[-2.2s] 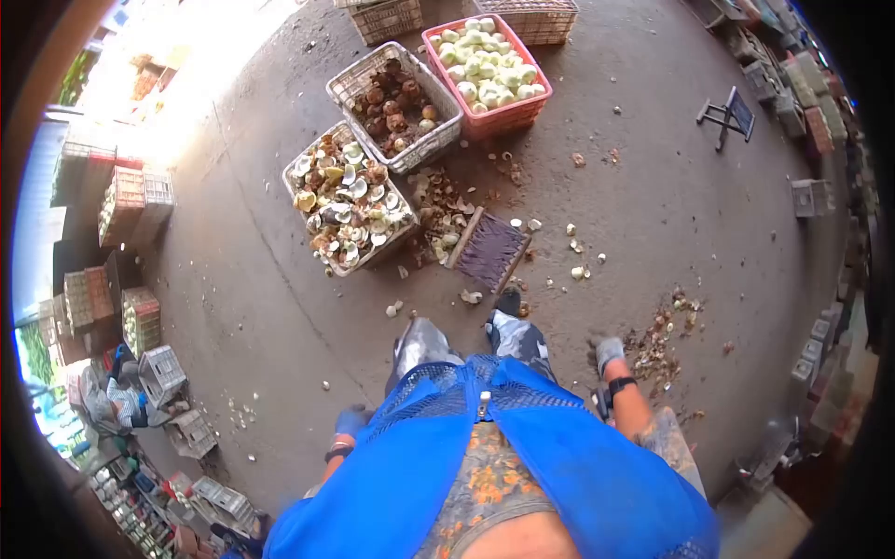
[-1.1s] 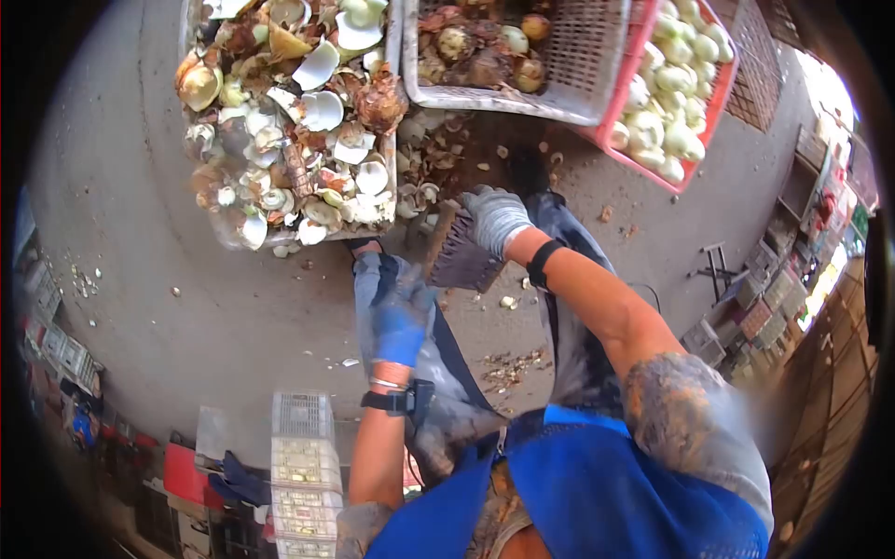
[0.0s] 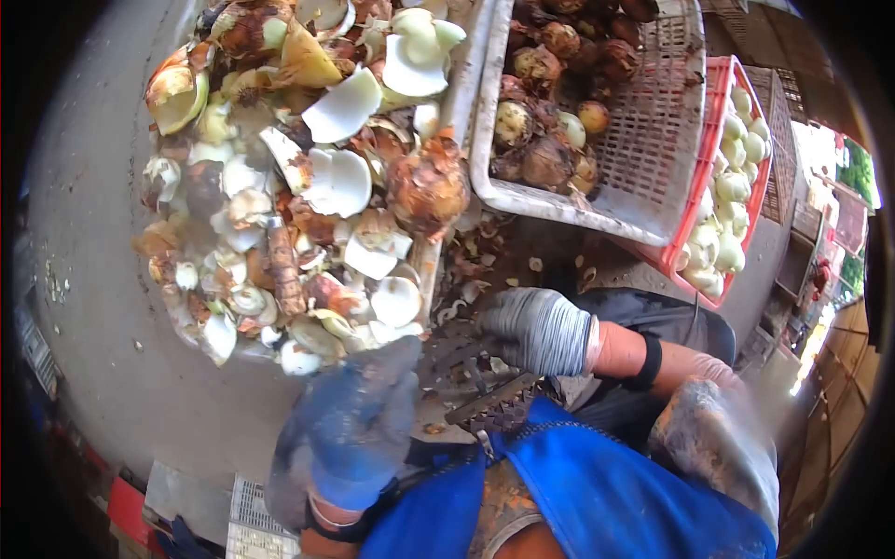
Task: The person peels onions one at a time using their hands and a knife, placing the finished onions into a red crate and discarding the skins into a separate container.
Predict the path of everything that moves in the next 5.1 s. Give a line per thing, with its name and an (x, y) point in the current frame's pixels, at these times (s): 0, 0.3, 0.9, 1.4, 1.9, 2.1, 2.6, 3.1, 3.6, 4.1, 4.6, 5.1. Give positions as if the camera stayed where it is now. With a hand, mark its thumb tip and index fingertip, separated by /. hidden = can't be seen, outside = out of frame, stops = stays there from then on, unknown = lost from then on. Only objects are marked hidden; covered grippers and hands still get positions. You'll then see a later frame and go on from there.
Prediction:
left hand: (406, 376)/(404, 345) (433, 463)/(395, 404) (702, 530)/outside (496, 449)/(518, 469) (534, 382)/(546, 354) (534, 371)/(547, 339) (510, 360)/(520, 326) (498, 353)/(507, 321) (506, 347)/(514, 316) (511, 346)/(519, 312) (504, 342)/(515, 307) (496, 338)/(510, 305)
right hand: (493, 352)/(486, 333) (672, 292)/(549, 358) (779, 528)/(740, 551) (753, 262)/(771, 232) (702, 231)/(709, 199) (705, 217)/(707, 198) (710, 191)/(708, 181) (730, 180)/(729, 180) (710, 196)/(708, 195) (763, 292)/(758, 297) (746, 312)/(747, 307) (732, 236)/(734, 226)

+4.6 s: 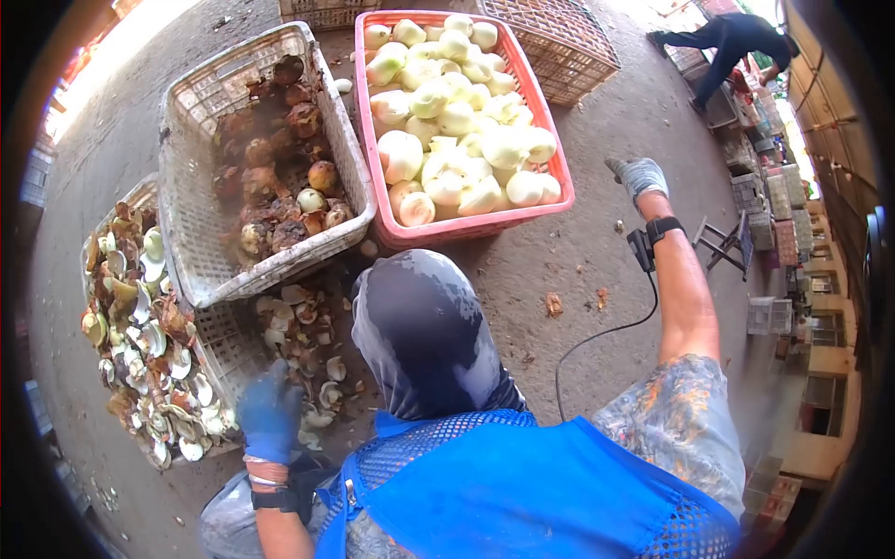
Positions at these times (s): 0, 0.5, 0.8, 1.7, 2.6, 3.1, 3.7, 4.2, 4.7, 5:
left hand: (296, 394)/(280, 363) (293, 394)/(284, 364) (296, 394)/(282, 367) (299, 396)/(286, 368) (309, 407)/(297, 382) (316, 409)/(302, 386) (165, 390)/(159, 385) (152, 393)/(151, 388) (152, 521)/(126, 473) (145, 504)/(135, 459)
right hand: (619, 174)/(620, 169) (458, 136)/(458, 126) (427, 139)/(433, 132) (490, 83)/(501, 84) (536, 218)/(544, 199) (581, 169)/(584, 156) (579, 151)/(575, 144) (364, 471)/(338, 417) unknown

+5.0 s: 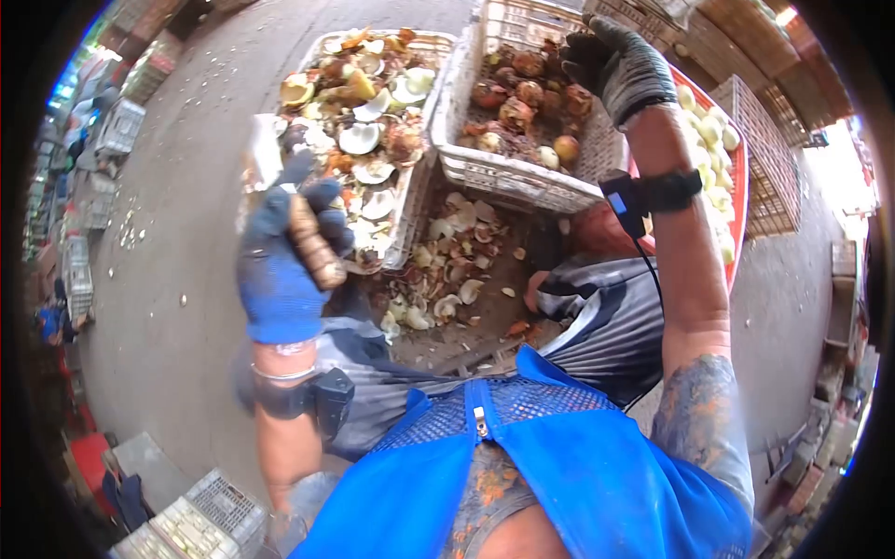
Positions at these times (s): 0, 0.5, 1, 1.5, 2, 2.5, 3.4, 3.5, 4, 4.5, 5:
curved knife with wooden handle: (291, 207) (313, 208) (354, 196) (369, 186) (414, 181) (442, 304) (348, 255) (365, 271) (422, 291) (404, 291) (338, 259)
onion: (566, 148) (566, 148) (560, 141) (552, 132) (461, 176) (486, 258) (429, 240) (423, 242) (430, 260) (414, 277) (427, 268)
left hand: (272, 201)/(303, 168) (316, 183)/(333, 185) (360, 177)/(370, 196) (398, 180)/(383, 169) (449, 225)/(425, 154) (437, 301)/(419, 243) (342, 277)/(337, 257) (358, 287)/(356, 264) (397, 293)/(376, 236) (391, 277)/(376, 229) (348, 274)/(347, 263)
right hand: (594, 23)/(576, 21) (568, 127)/(562, 114) (562, 151)/(557, 146) (544, 138)/(545, 127) (473, 170)/(450, 157) (475, 295)/(483, 203) (424, 270)/(423, 201) (418, 270)/(418, 202) (420, 292)/(423, 223) (421, 283)/(409, 251) (438, 277)/(414, 240)

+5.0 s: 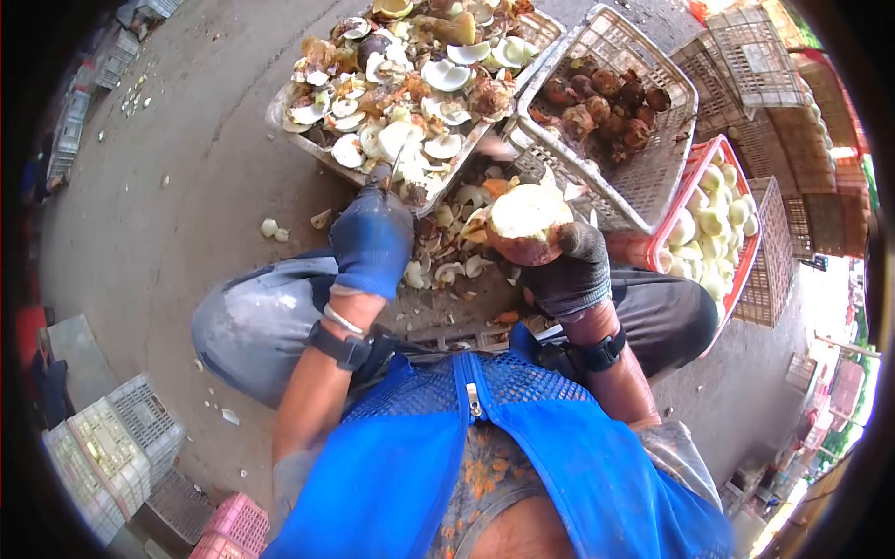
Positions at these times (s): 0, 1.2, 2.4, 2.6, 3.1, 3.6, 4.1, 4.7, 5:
curved knife with wooden handle: (389, 182) hidden (469, 255) (478, 250) (484, 279) (485, 271) (415, 182) (480, 278) (462, 261)
onion: (529, 225) (518, 241) (524, 264) (526, 261) (538, 251) (524, 242) (498, 274) (528, 250) (516, 254)
left hand: (394, 201)/(396, 190) (455, 221)/(455, 197) (446, 230)/(481, 196) (461, 250)/(486, 210) (462, 281)/(484, 225) (457, 281)/(473, 221) (443, 225)/(446, 194) (453, 273)/(472, 226) (433, 246)/(456, 200)
right hand: (542, 238)/(513, 192) (522, 259)/(519, 202) (563, 257)/(515, 214) (565, 259)/(514, 212) (529, 278)/(533, 205) (514, 266)/(532, 204) (537, 268)/(496, 224) (540, 268)/(533, 208) (540, 260)/(515, 210)

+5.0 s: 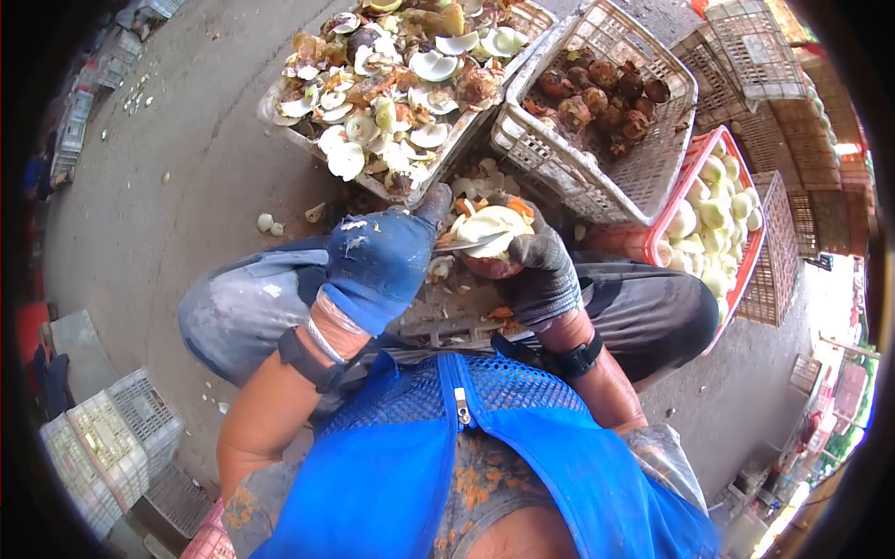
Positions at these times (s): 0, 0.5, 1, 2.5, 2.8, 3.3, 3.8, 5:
curved knife with wooden handle: (441, 247) (398, 221) (441, 234) (447, 247) (451, 228) (408, 208) (392, 202) (473, 234)
onion: (494, 239) (514, 219) (519, 229) (502, 223) (499, 228) (493, 249) (482, 232) (547, 208)
left hand: (411, 233)/(434, 186) (429, 234)/(432, 199) (459, 250)/(479, 202) (455, 264)/(461, 219) (460, 247)/(463, 202) (451, 241)/(461, 229) (450, 243)/(456, 241) (456, 223)/(471, 188)
right hand: (516, 244)/(494, 195) (535, 237)/(520, 174) (528, 242)/(518, 184) (529, 222)/(510, 185) (515, 220)/(496, 200) (523, 237)/(476, 212) (461, 265)/(494, 169) (530, 218)/(538, 169)

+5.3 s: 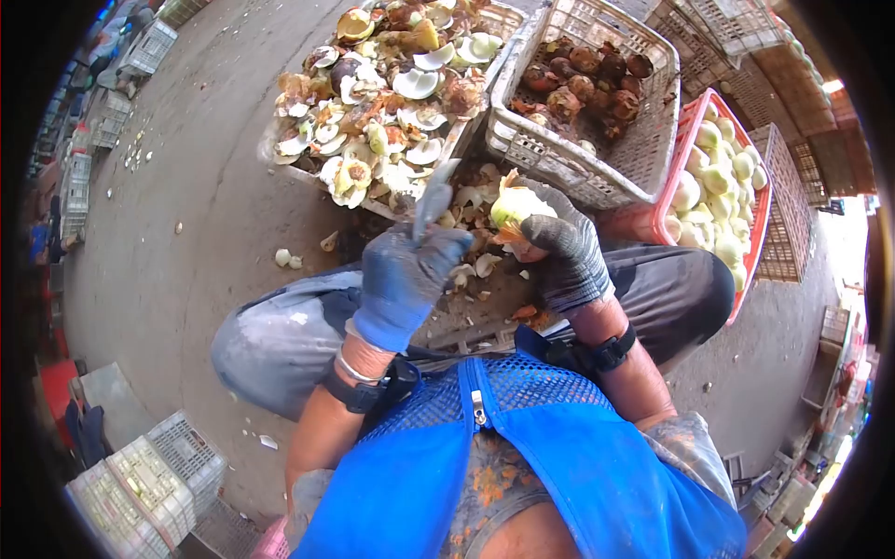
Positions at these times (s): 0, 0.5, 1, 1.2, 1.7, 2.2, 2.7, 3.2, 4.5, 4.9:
curved knife with wooden handle: (422, 224) (464, 226) (451, 250) (413, 235) (427, 221) (463, 254) (419, 231) (429, 209) (484, 212) (471, 221)
onion: (523, 219) (495, 236) (500, 238) (505, 238) (498, 241) (518, 235) (501, 249) (509, 247) (495, 251) (497, 251)
left hand: (455, 234)/(448, 210) (466, 237)/(459, 210) (447, 257)/(453, 210) (437, 250)/(434, 223) (451, 223)/(452, 214) (441, 263)/(450, 220) (454, 236)/(463, 226) (436, 222)/(441, 189) (467, 230)/(463, 212) (466, 238)/(451, 199)
right hand: (531, 222)/(513, 185) (478, 268)/(490, 204) (516, 239)/(487, 205) (525, 234)/(494, 202) (499, 255)/(487, 209) (512, 258)/(511, 186) (501, 278)/(493, 199) (517, 253)/(497, 198) (484, 261)/(483, 214) (498, 251)/(486, 207)

